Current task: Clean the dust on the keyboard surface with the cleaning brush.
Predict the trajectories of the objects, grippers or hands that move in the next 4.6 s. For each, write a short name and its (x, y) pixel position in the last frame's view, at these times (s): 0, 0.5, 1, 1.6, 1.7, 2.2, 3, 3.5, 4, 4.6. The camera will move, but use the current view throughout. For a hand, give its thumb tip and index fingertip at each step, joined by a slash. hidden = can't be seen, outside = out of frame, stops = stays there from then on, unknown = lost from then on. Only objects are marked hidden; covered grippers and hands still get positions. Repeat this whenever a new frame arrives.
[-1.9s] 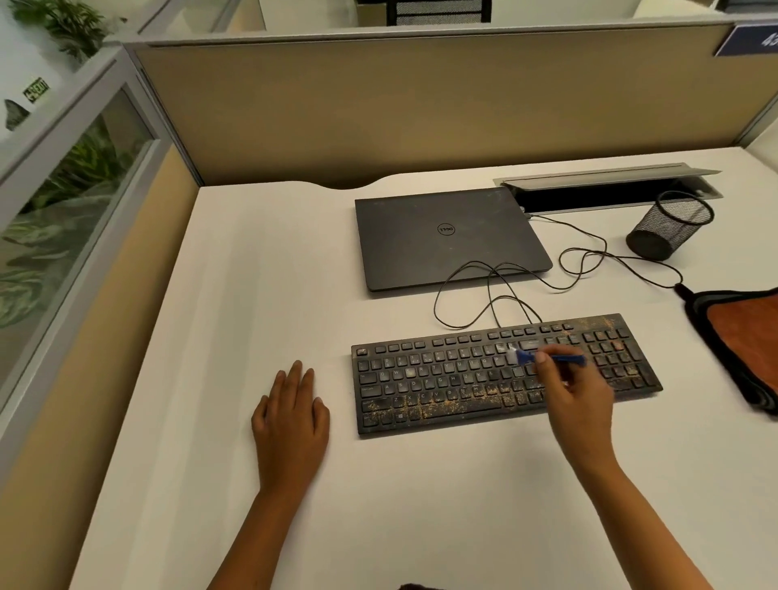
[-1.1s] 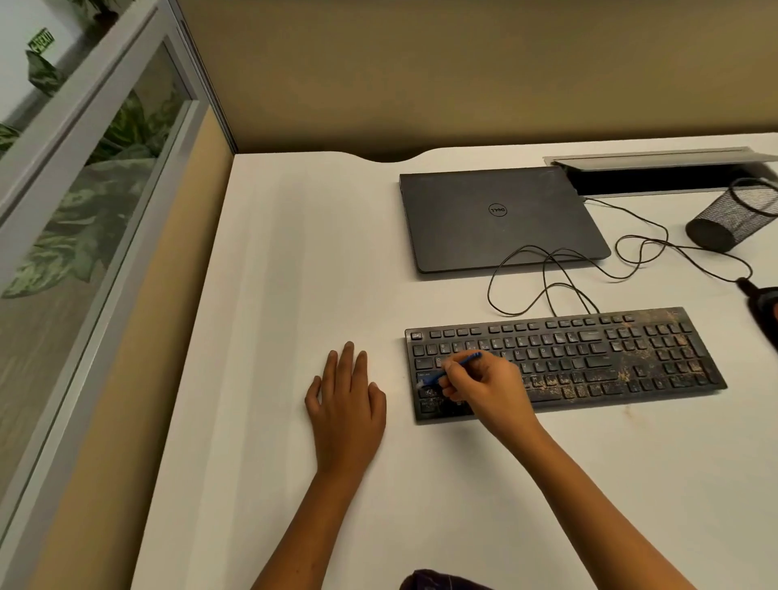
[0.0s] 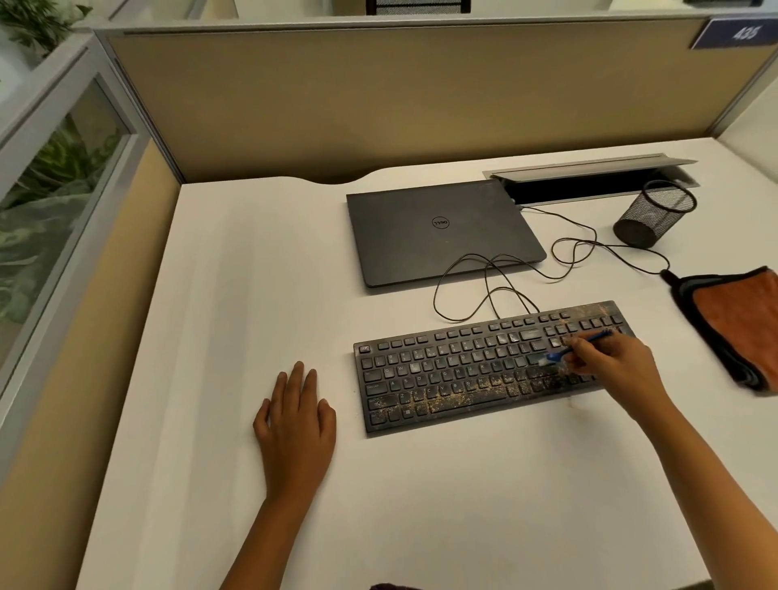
small blue cleaning brush: (574, 348) (586, 356) (594, 367) (595, 376) (549, 374) (390, 381) (405, 391) (420, 385) (416, 382) (407, 386)
right hand: (574, 339)/(568, 349) (586, 348)/(584, 368) (600, 357)/(589, 382) (590, 366)/(576, 381) (553, 364)/(540, 375) (392, 374)/(384, 386) (406, 387)/(402, 394) (420, 376)/(414, 391) (416, 370)/(413, 391) (413, 384)/(402, 384)

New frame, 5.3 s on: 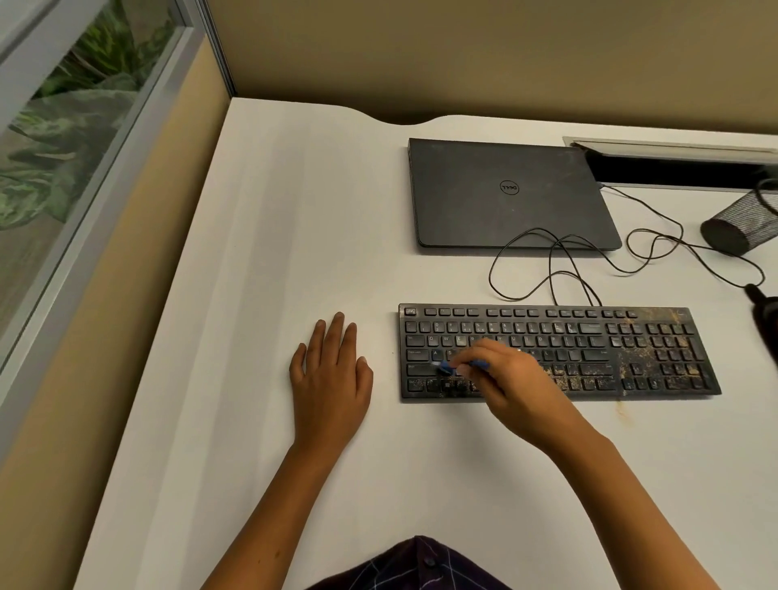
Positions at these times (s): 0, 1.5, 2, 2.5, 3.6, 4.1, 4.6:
small blue cleaning brush: (458, 366) (468, 364) (472, 360) (471, 364) (474, 363) (485, 361) (478, 349)
right hand: (459, 366)/(448, 367) (472, 342)/(463, 364) (473, 354)/(461, 370) (478, 356)/(466, 370) (477, 363)/(463, 367) (489, 344)/(475, 359) (480, 339)/(467, 353)

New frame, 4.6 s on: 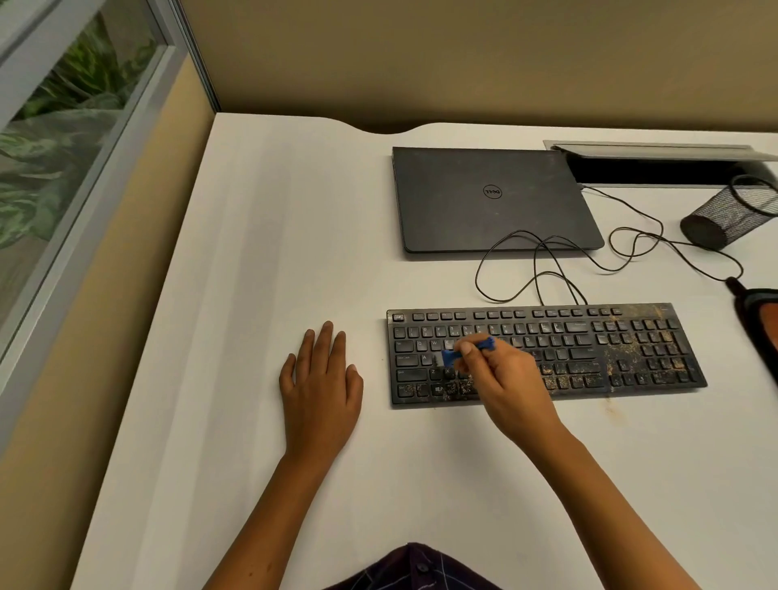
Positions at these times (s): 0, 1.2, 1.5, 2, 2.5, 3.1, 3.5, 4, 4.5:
small blue cleaning brush: (464, 352) (462, 369) (461, 369) (479, 359) (473, 365) (491, 359) (490, 356) (483, 361) (488, 350)
right hand: (466, 343)/(455, 357) (462, 363)/(455, 379) (462, 359)/(454, 381) (481, 355)/(468, 361) (480, 354)/(467, 367) (490, 352)/(478, 363) (490, 347)/(478, 366) (486, 340)/(473, 362) (490, 334)/(476, 355)

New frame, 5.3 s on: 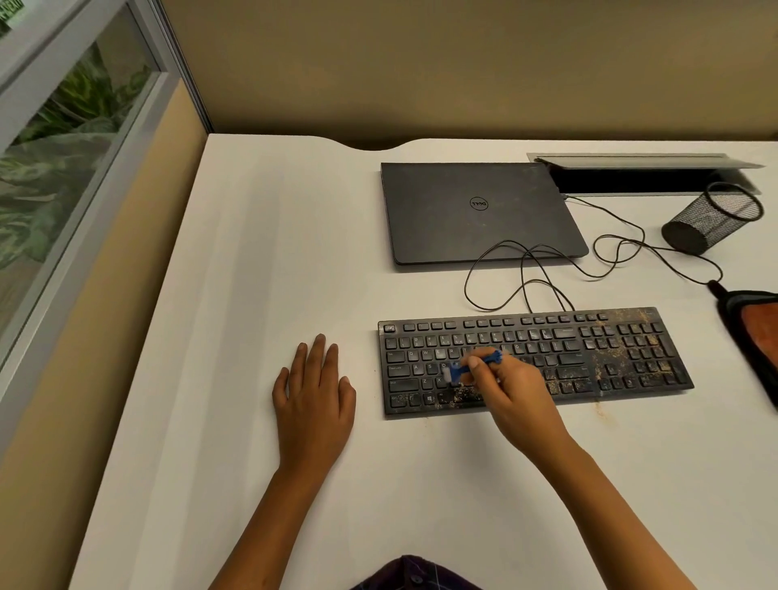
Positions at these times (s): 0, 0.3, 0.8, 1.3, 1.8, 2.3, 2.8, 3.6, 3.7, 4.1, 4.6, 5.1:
small blue cleaning brush: (472, 366) (489, 366) (483, 370) (495, 359) (484, 364) (496, 364) (503, 365) (499, 367) (507, 367) (513, 357) (490, 364) (500, 367)
right hand: (475, 359)/(464, 373) (492, 360)/(477, 367) (484, 361)/(477, 378) (499, 343)/(485, 363) (488, 350)/(476, 369) (496, 350)/(482, 367) (501, 360)/(488, 370) (502, 357)/(490, 374) (509, 349)/(495, 369) (518, 343)/(502, 360) (498, 352)/(485, 365) (500, 350)/(492, 374)

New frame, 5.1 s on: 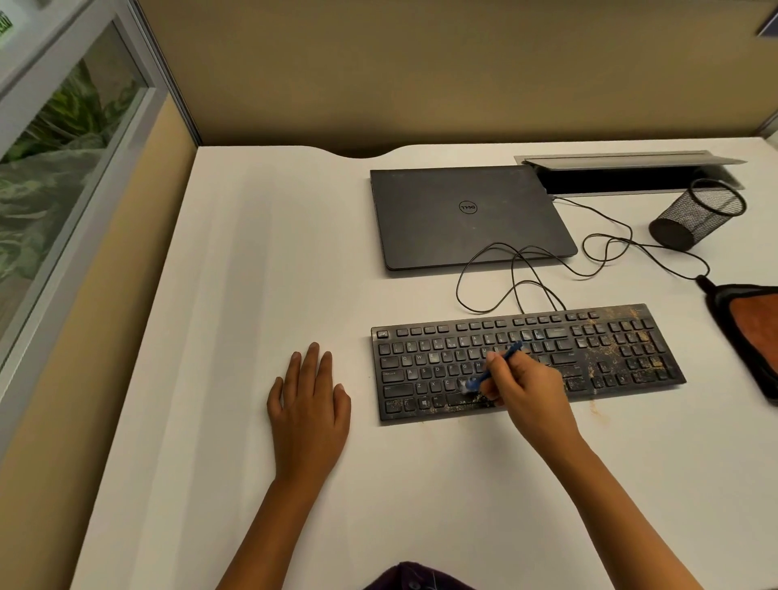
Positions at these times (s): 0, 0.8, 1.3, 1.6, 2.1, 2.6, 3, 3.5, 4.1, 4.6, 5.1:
small blue cleaning brush: (492, 369) (498, 365) (510, 352) (505, 356) (496, 367) (508, 375) (511, 368) (509, 370) (514, 368) (512, 365) (523, 366)
right hand: (492, 352)/(485, 376) (498, 357)/(489, 372) (509, 344)/(498, 364) (506, 346)/(497, 361) (501, 358)/(488, 372) (508, 368)/(499, 377) (512, 359)/(498, 370) (511, 355)/(504, 377) (515, 353)/(509, 378) (513, 355)/(506, 376) (529, 353)/(517, 373)

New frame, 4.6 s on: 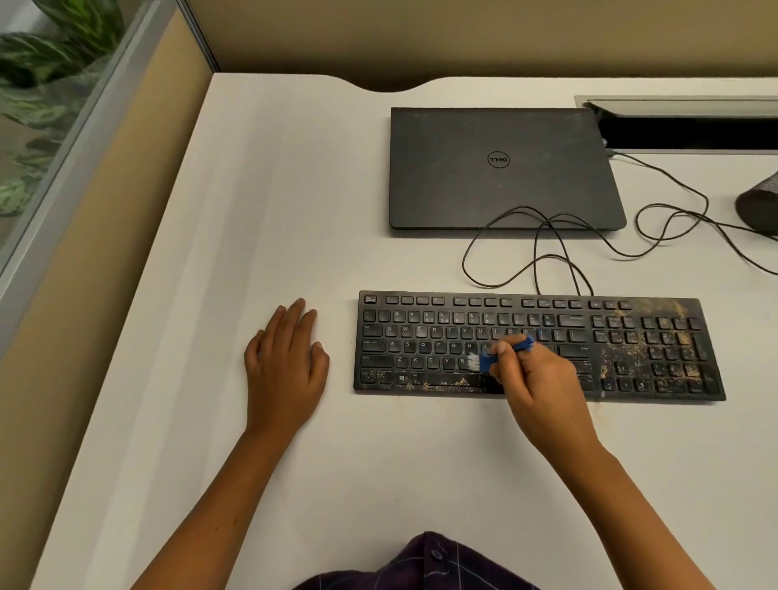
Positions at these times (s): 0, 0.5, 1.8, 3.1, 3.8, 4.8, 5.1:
small blue cleaning brush: (501, 354) (513, 357) (507, 350) (510, 358) (542, 355) (528, 347) (536, 346)
right hand: (503, 343)/(494, 365) (521, 345)/(508, 363) (505, 334)/(502, 356) (508, 342)/(505, 366) (545, 348)/(523, 357) (532, 338)/(517, 352) (535, 340)/(523, 355)

